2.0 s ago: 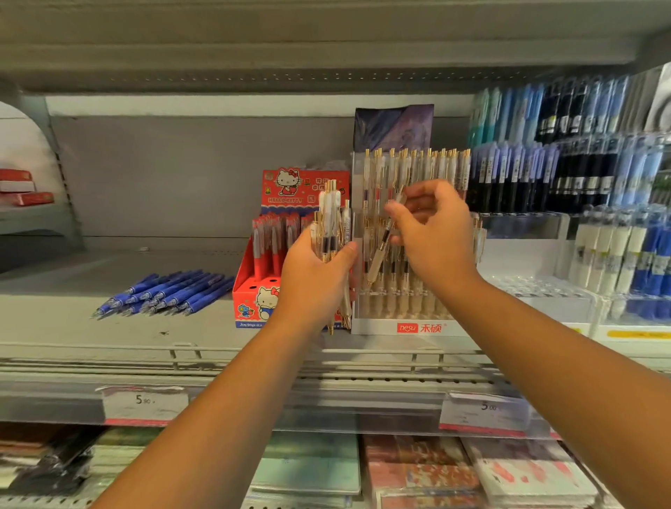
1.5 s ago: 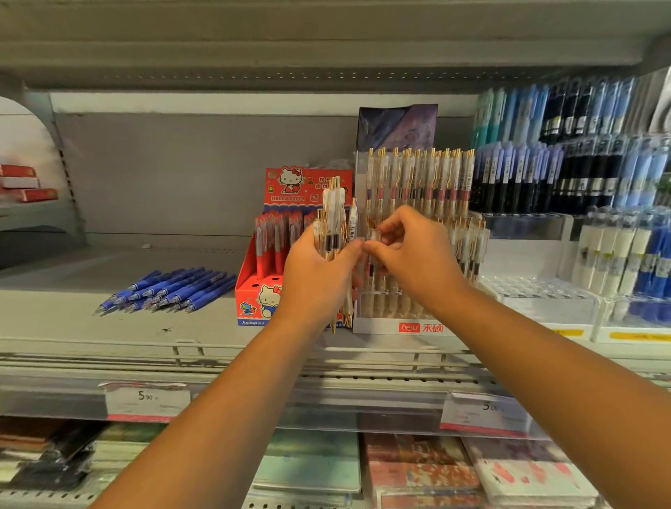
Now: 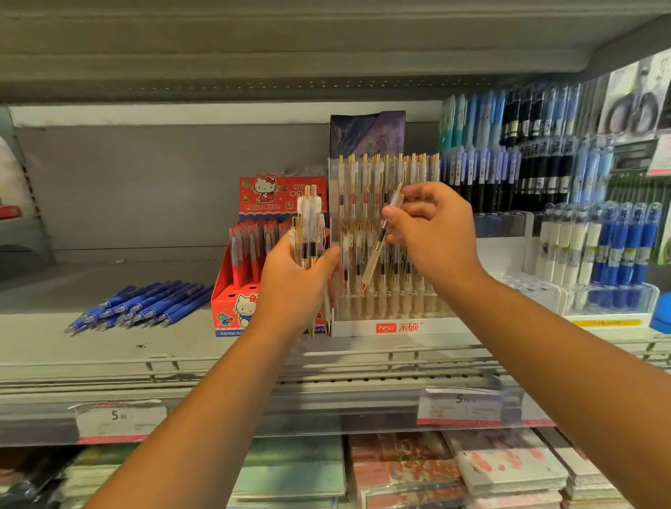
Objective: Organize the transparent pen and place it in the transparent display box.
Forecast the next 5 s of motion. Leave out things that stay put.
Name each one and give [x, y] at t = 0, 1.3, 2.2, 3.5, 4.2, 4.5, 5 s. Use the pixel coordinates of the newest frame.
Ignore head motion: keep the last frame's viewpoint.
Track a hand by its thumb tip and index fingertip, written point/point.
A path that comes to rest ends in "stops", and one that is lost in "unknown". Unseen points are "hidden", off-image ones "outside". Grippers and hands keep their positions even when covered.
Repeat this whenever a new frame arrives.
bunch of transparent pens: [309, 244] [313, 246] [319, 252] [309, 247] [320, 250] [317, 249] [293, 245]
transparent gold-trimmed pen: [381, 239] [360, 271] hidden hidden hidden hidden hidden
transparent gold-trimmed pen: hidden [335, 250] [373, 267] [373, 267] hidden hidden hidden
transparent gold-trimmed pen: hidden hidden hidden [334, 249] [345, 258] [349, 266] [404, 243]
left hand: [334, 241]/[331, 234] [342, 247]/[333, 235] [344, 250]/[345, 247] [336, 242]/[336, 241] [347, 248]/[349, 245] [350, 242]/[349, 242] [314, 231]/[317, 237]
right hand: [386, 206]/[400, 190] [374, 237]/[370, 218] [384, 233]/[392, 215] [374, 247]/[374, 228] [354, 225]/[355, 212] [369, 227]/[370, 218] [430, 205]/[430, 200]

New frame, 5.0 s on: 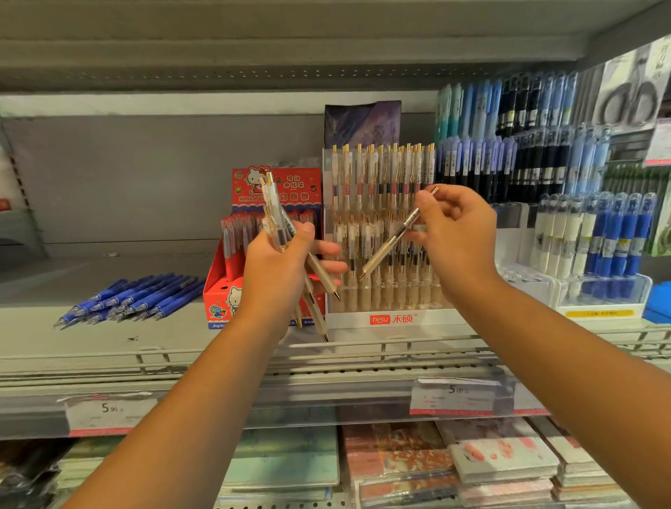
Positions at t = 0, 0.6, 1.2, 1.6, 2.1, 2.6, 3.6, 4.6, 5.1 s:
bunch of transparent pens: [285, 236] [295, 235] [293, 233] [295, 234] [302, 237] [299, 239] [290, 232] [310, 240] [287, 238]
transparent gold-trimmed pen: [398, 234] [386, 248] [379, 258] hidden hidden hidden hidden hidden hidden
transparent gold-trimmed pen: hidden hidden hidden hidden [316, 237] [362, 232] [392, 260] hidden hidden
transparent gold-trimmed pen: hidden hidden hidden hidden hidden hidden hidden [318, 236] [374, 223]
left hand: [306, 222]/[310, 228] [319, 224]/[321, 229] [312, 217]/[317, 221] [317, 217]/[323, 215] [329, 225]/[338, 218] [326, 225]/[330, 234] [311, 228]/[314, 251] [333, 229]/[337, 248] [315, 251]/[332, 241]
right hand: [424, 195]/[424, 191] [381, 206]/[385, 207] [376, 223]/[372, 227] [349, 217]/[348, 201] [330, 218]/[323, 197] [363, 195]/[367, 180] [386, 236]/[395, 223] [325, 218]/[318, 194] [385, 191]/[394, 170]

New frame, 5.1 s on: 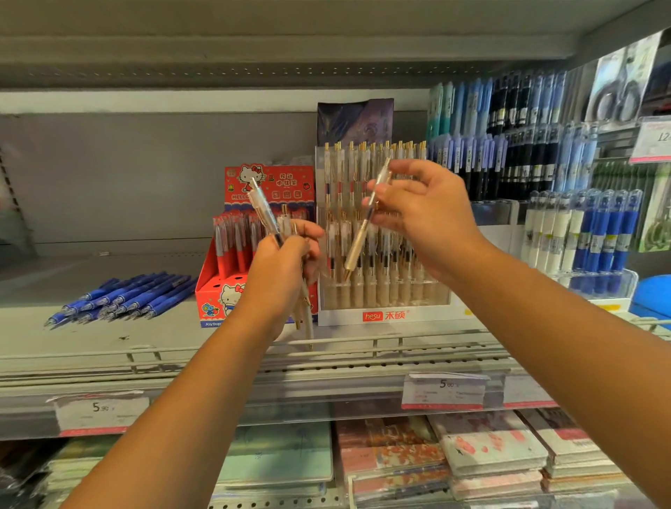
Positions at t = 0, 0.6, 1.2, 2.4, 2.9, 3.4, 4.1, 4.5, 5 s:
bunch of transparent pens: [279, 235] [281, 234] [288, 236] [294, 240] [302, 235] [305, 246] stops
transparent gold-trimmed pen: [366, 220] [407, 242] [401, 259] hidden hidden hidden hidden hidden hidden
transparent gold-trimmed pen: hidden hidden hidden [389, 228] [422, 236] [410, 262] hidden hidden hidden
transparent gold-trimmed pen: hidden hidden hidden hidden hidden [318, 269] [322, 274] [372, 250] [444, 224]
left hand: [307, 249]/[324, 238] [302, 229]/[311, 221] [317, 230]/[331, 226] [327, 233]/[339, 241] [329, 243]/[321, 256] [329, 238]/[337, 251] [335, 237]/[353, 252] [326, 239]/[347, 244] [309, 241]/[312, 250]
right hand: [376, 188]/[385, 167] [409, 216]/[414, 194] [400, 223]/[405, 201] [389, 195]/[400, 175] [419, 201]/[435, 190] [404, 222]/[414, 224] [340, 236]/[330, 215] [389, 211]/[394, 199] [452, 183]/[460, 169]

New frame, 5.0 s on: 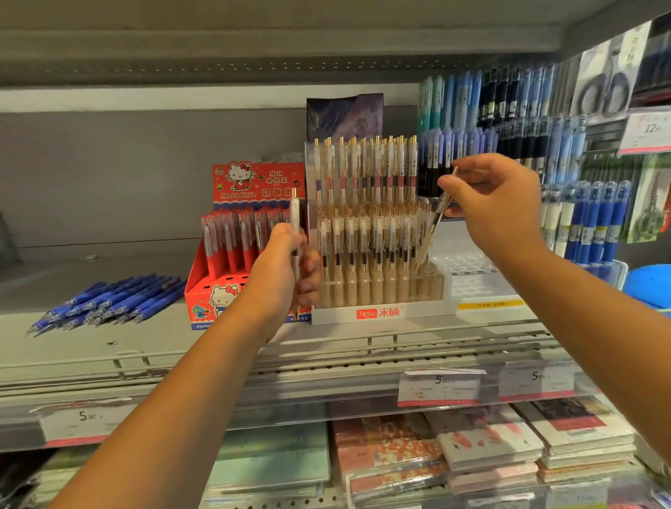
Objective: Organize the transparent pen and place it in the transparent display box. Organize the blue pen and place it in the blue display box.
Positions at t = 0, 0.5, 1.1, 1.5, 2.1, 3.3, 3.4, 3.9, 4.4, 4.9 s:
bunch of transparent pens: [296, 244] [325, 253] [335, 261] [362, 250] [445, 224] hidden hidden hidden hidden hidden
transparent gold-trimmed pen: [436, 218] [418, 252] hidden hidden hidden hidden hidden hidden hidden hidden
bunch of blue pens: [90, 303] [90, 303] [90, 303] [90, 303] [90, 303] [90, 303] [90, 303] [90, 303] [90, 303] [75, 306]
left hand: [299, 239]/[304, 248] [331, 246]/[327, 243] [354, 262]/[338, 248] [377, 274]/[357, 242] [373, 267]/[371, 195] [320, 262]/[308, 212] [278, 283]/[266, 233] [25, 303]/[24, 280] [62, 290]/[29, 304] [99, 301]/[68, 307]
right hand: [443, 177]/[451, 163] [415, 211]/[415, 200] [385, 207]/[385, 189] [366, 220]/[374, 202] [454, 195]/[457, 173] [374, 242]/[366, 208] [325, 267]/[314, 231] [115, 296]/[120, 277] [106, 283]/[115, 283] [119, 290]/[128, 292]

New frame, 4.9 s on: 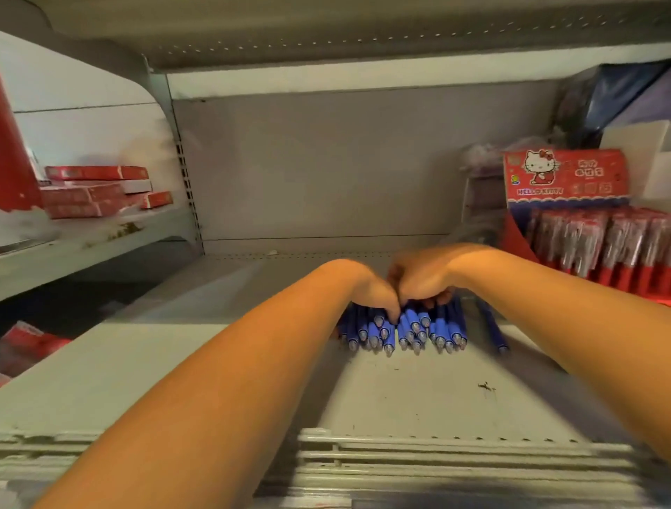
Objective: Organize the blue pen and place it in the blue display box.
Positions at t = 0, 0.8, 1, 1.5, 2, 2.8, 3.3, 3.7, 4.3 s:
bunch of blue pens: [368, 323] [363, 319] [357, 312] [392, 225] [602, 228] outside outside outside outside
left hand: [391, 318]/[369, 326] [366, 314]/[356, 324] [354, 315]/[344, 314] [406, 235]/[412, 222] [668, 248]/[635, 193] outside outside outside outside
right hand: [395, 304]/[399, 306] [394, 310]/[394, 304] [396, 300]/[399, 295] [403, 227]/[405, 213] outside unknown

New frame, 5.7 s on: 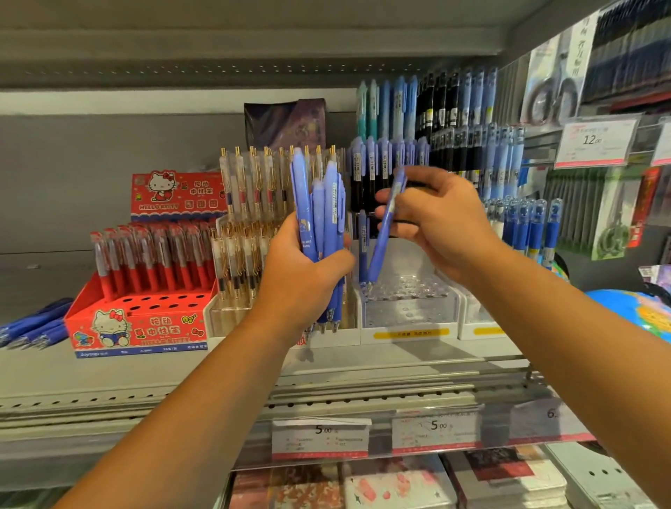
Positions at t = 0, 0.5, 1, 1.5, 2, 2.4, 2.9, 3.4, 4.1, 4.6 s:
bunch of blue pens: [322, 239] [325, 239] [332, 240] [329, 243] [324, 242] [327, 245] [328, 247] [332, 248] [323, 251] [324, 249]
blue pen: [386, 226] [381, 235] [375, 247] stops
blue pen: hidden hidden hidden [348, 252] [371, 251] [403, 219] [390, 247] stops
blue pen: hidden hidden hidden hidden hidden hidden [342, 253] [346, 252] [359, 260] [412, 216]
left hand: [350, 249]/[341, 216] [355, 248]/[340, 216] [365, 251]/[345, 216] [375, 246]/[351, 205] [365, 248]/[346, 228] [362, 250]/[344, 242] [358, 255]/[352, 232] [357, 254]/[352, 226] [348, 251]/[344, 225] [343, 252]/[342, 230]
right hand: [391, 199]/[396, 175] [389, 217]/[382, 193] [393, 239]/[378, 217] [354, 207]/[354, 189] [373, 210]/[377, 197] [408, 188]/[412, 169] [386, 226]/[391, 216] [363, 201]/[360, 198] [382, 214]/[375, 213] [423, 179]/[415, 169]

